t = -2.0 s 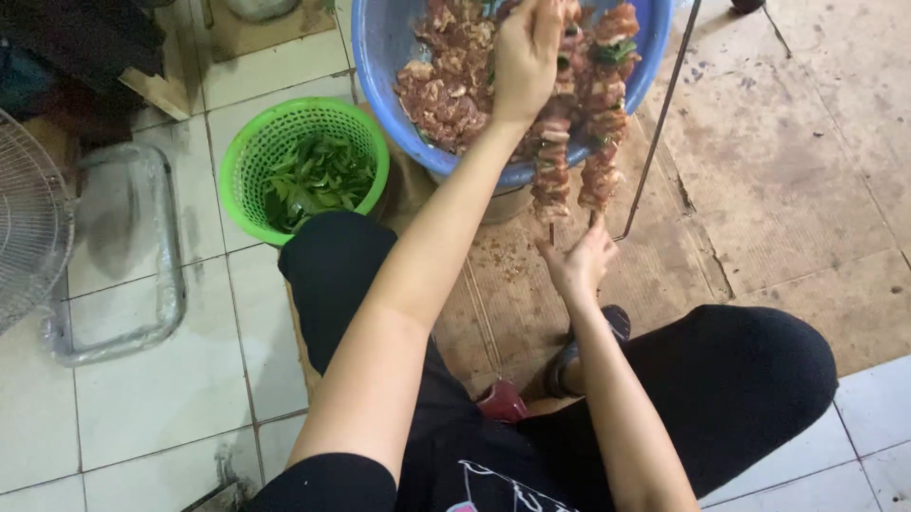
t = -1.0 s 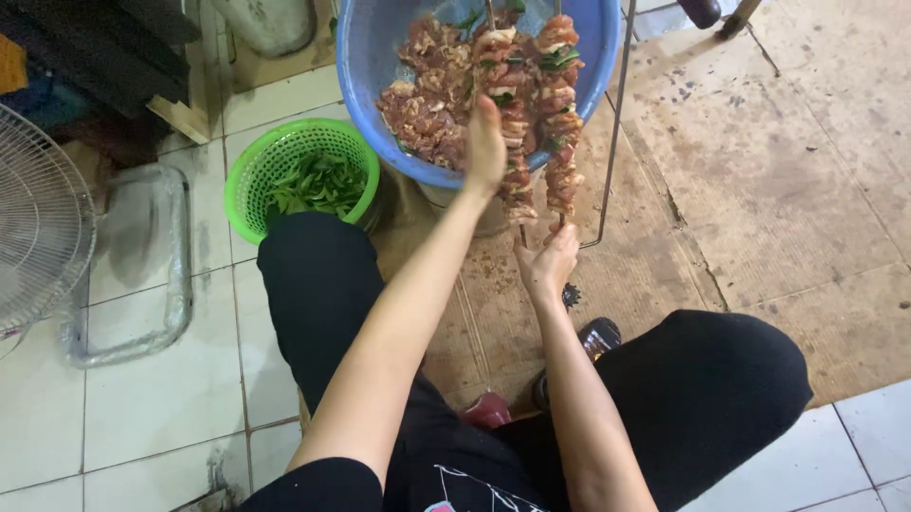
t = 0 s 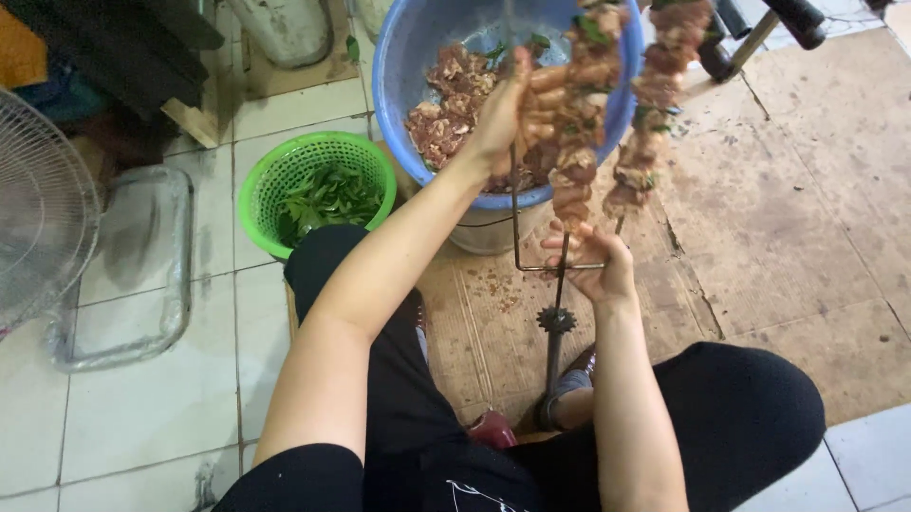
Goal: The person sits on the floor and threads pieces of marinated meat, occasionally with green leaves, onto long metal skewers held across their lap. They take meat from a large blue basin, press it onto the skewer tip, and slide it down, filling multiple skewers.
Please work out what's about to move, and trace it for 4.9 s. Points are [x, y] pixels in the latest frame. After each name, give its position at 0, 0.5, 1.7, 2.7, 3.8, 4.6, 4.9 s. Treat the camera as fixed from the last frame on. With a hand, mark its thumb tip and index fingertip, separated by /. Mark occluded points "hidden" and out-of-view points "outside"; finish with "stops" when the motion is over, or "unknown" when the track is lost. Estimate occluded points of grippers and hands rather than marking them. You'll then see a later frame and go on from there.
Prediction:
three-pronged metal skewer with meat: [576, 164] [557, 155] [590, 149] stops
pale fatty piece of meat: hidden hidden [457, 118] [547, 34] [533, 88] [543, 53] [545, 74]
left hand: [519, 57]/[572, 72] [499, 100]/[535, 96] [457, 121]/[448, 112] [536, 42]/[542, 32] [520, 70]/[533, 72] [533, 50]/[547, 29] [533, 70]/[552, 45]
right hand: [597, 230]/[574, 227] [530, 240]/[549, 224] [530, 157]/[528, 171] [529, 155]/[536, 171] [529, 159]/[527, 176] stops

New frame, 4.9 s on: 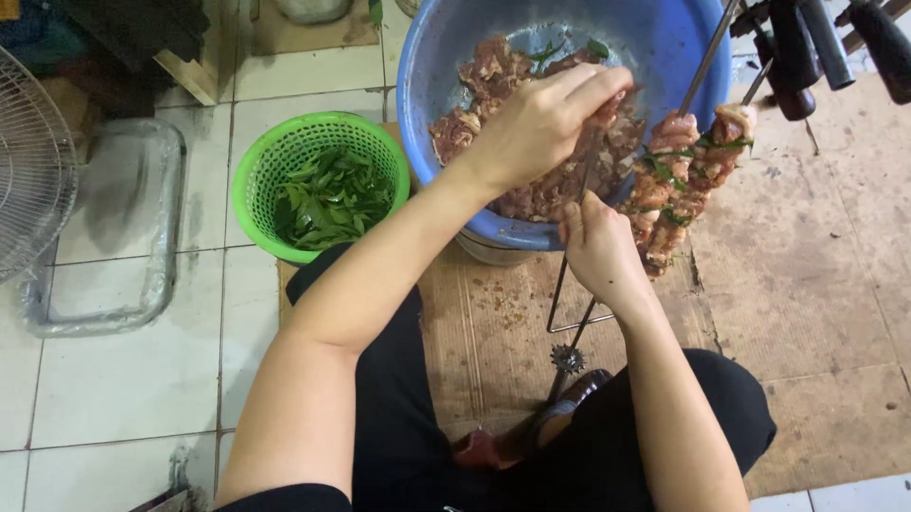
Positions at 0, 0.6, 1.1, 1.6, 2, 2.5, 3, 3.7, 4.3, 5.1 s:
pale fatty piece of meat: [609, 108] [599, 147] [596, 148] [596, 147] [603, 148] [587, 180] [588, 178] stops
pink piece of marinated meat: hidden hidden [539, 78] [606, 57] [602, 111] [588, 162] stops
green leaf: [545, 53] [545, 53] [545, 53] [545, 53] [545, 53] [545, 53] [577, 55] [631, 59] [606, 142] [600, 140]
piece of marinated meat: hidden hidden hidden hidden hidden hidden hidden hidden [546, 46] [598, 79]
left hand: [595, 99]/[627, 75] [502, 140]/[512, 139] [535, 75]/[543, 67] [603, 64]/[617, 43] [614, 128]/[634, 103] [540, 47]/[541, 34] [523, 124]/[520, 121] [617, 66]/[636, 48] [532, 74]/[548, 53] [606, 65]/[616, 65]

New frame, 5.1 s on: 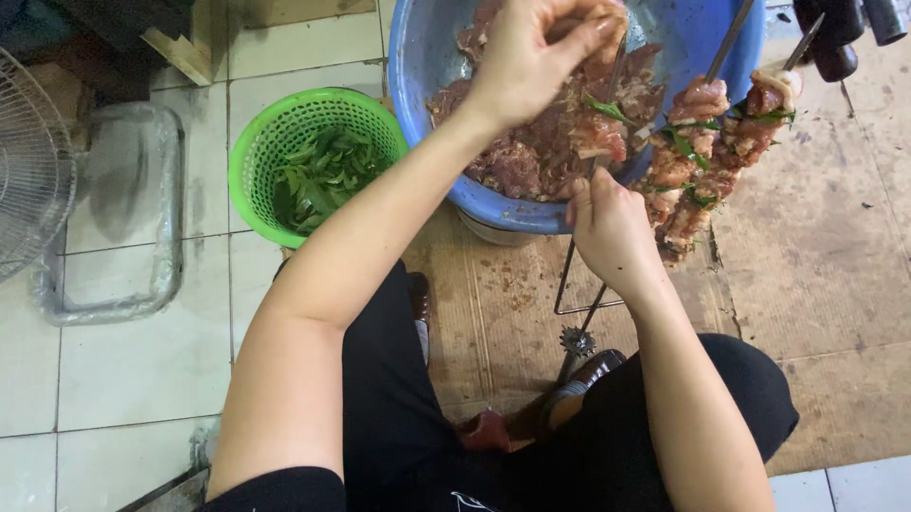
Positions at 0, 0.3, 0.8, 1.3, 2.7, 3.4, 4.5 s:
green leaf: [606, 110] [611, 108] [602, 106] [608, 108] [614, 123] [622, 119] [627, 126]
piece of marinated meat: [604, 40] [626, 54] [605, 91] [605, 91] [601, 114] [604, 114] [608, 118]
piece of marinated meat: hidden hidden hidden [614, 44] [609, 98] stops
fatty strip of marinated meat: hidden hidden hidden hidden hidden [573, 32] [530, 4]
left hand: [612, 24]/[623, 23] [616, 46]/[640, 23] [598, 91]/[613, 64] [594, 45]/[625, 33] [460, 96]/[465, 97] [558, 12]/[587, 4] [541, 26]/[546, 12]

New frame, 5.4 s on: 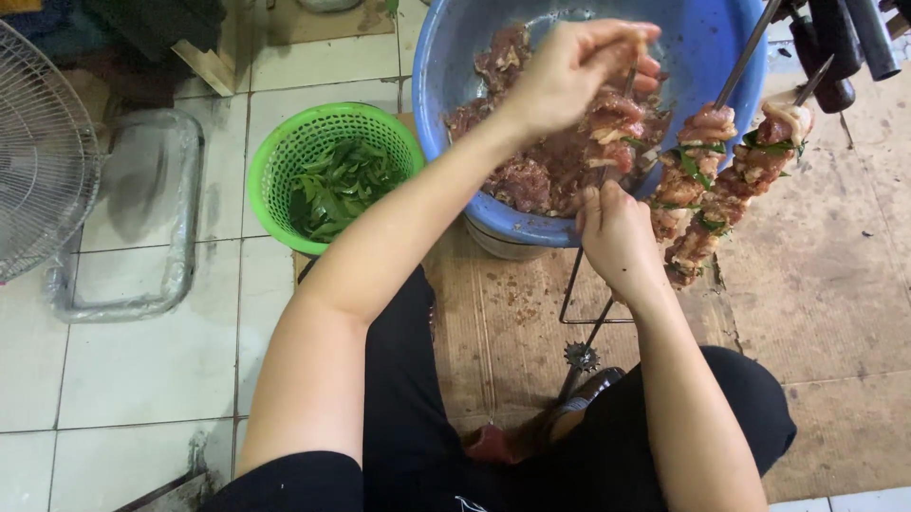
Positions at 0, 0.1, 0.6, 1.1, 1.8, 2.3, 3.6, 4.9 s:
piece of marinated meat: [618, 110] [623, 110] [624, 118] [621, 122] [624, 124] [622, 119] [623, 122] [622, 128]
fatty strip of marinated meat: [633, 51] [652, 58] [628, 98] [626, 103] [628, 106] [628, 101] [627, 105] [625, 118]
piece of marinated meat: hidden hidden hidden hidden [549, 79] [569, 48] [631, 64] [628, 101]
left hand: [628, 47]/[652, 28] [638, 55]/[670, 37] [566, 52]/[576, 39] [521, 110]/[516, 97] [551, 86]/[541, 85] [571, 40]/[583, 32] [624, 52]/[636, 48] [545, 81]/[541, 77]

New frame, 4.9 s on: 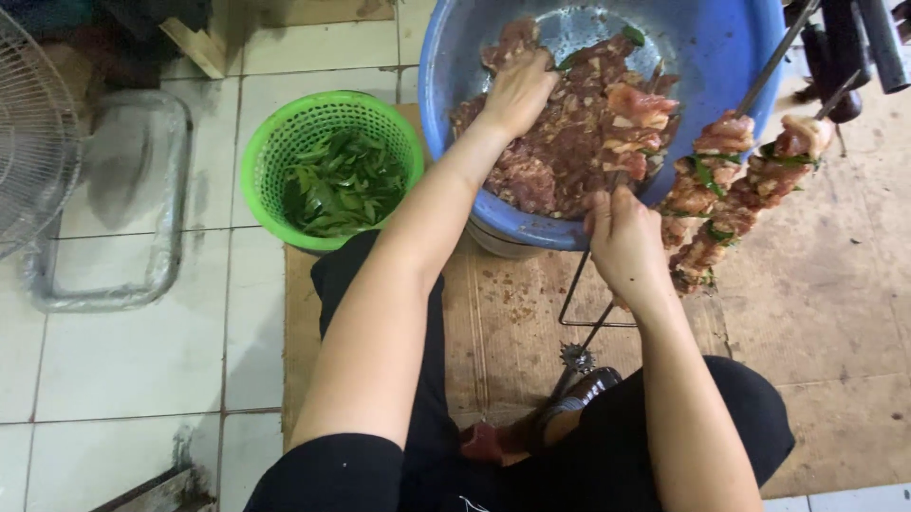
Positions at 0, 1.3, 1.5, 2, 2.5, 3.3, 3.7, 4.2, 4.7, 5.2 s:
pale fatty piece of meat: [622, 165] [621, 167] [610, 185] [614, 183] [611, 183] [613, 183] [612, 184] [612, 179] stops
piece of marinated meat: [538, 63] [668, 81] [634, 139] [637, 121] [633, 120] [633, 121] [633, 121] stops
piece of marinated meat: hidden hidden hidden [492, 104] [593, 71] [634, 93] [639, 103] [636, 101] stops
piece of marinated meat: hidden hidden hidden hidden hidden hidden [594, 91] [654, 45] [646, 61] [642, 47]
left hand: [550, 78]/[545, 74] [651, 88]/[688, 65] [637, 124]/[656, 118] [486, 100]/[486, 104] [595, 54]/[614, 42] [630, 85]/[664, 22] [611, 122]/[635, 109] [638, 29]/[656, 4] [645, 40]/[678, 37] [648, 35]/[671, 7]
right hand: [598, 191]/[599, 216] [599, 193]/[599, 219] [598, 195]/[596, 217] [595, 209]/[594, 227] [591, 209]/[591, 228] stops

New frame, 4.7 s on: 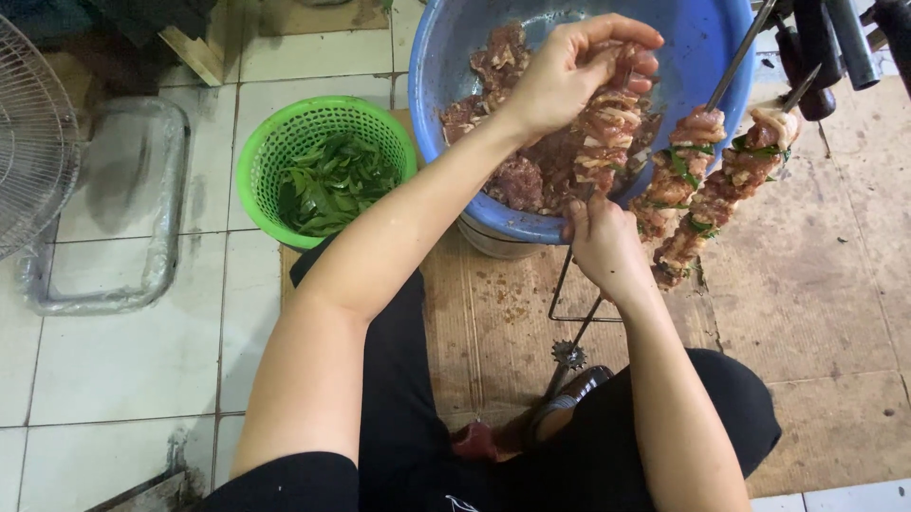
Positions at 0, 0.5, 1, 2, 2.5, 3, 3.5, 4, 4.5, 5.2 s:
piece of marinated meat: [623, 64] [619, 51] [618, 101] [618, 101] [608, 104] [613, 103] [610, 104] hidden hidden hidden
broad slice of marinated meat: hidden hidden hidden [587, 64] [620, 80] [618, 77] [624, 72] [639, 110] hidden hidden
left hand: [621, 44]/[652, 40] [623, 39]/[645, 13] [615, 98]/[643, 82] [581, 56]/[589, 38] [614, 77]/[635, 64] [598, 94]/[598, 120] [613, 45]/[635, 22] [617, 97]/[650, 66] [636, 42]/[649, 56] [602, 143]/[602, 159]
right hand: [575, 201]/[580, 225] [573, 204]/[582, 225] [575, 204]/[577, 224] [577, 205]/[581, 228] [572, 206]/[576, 228] [575, 204]/[576, 227] [572, 205]/[576, 225] [576, 220]/[586, 229] [545, 273]/[588, 275] [561, 266]/[619, 266]

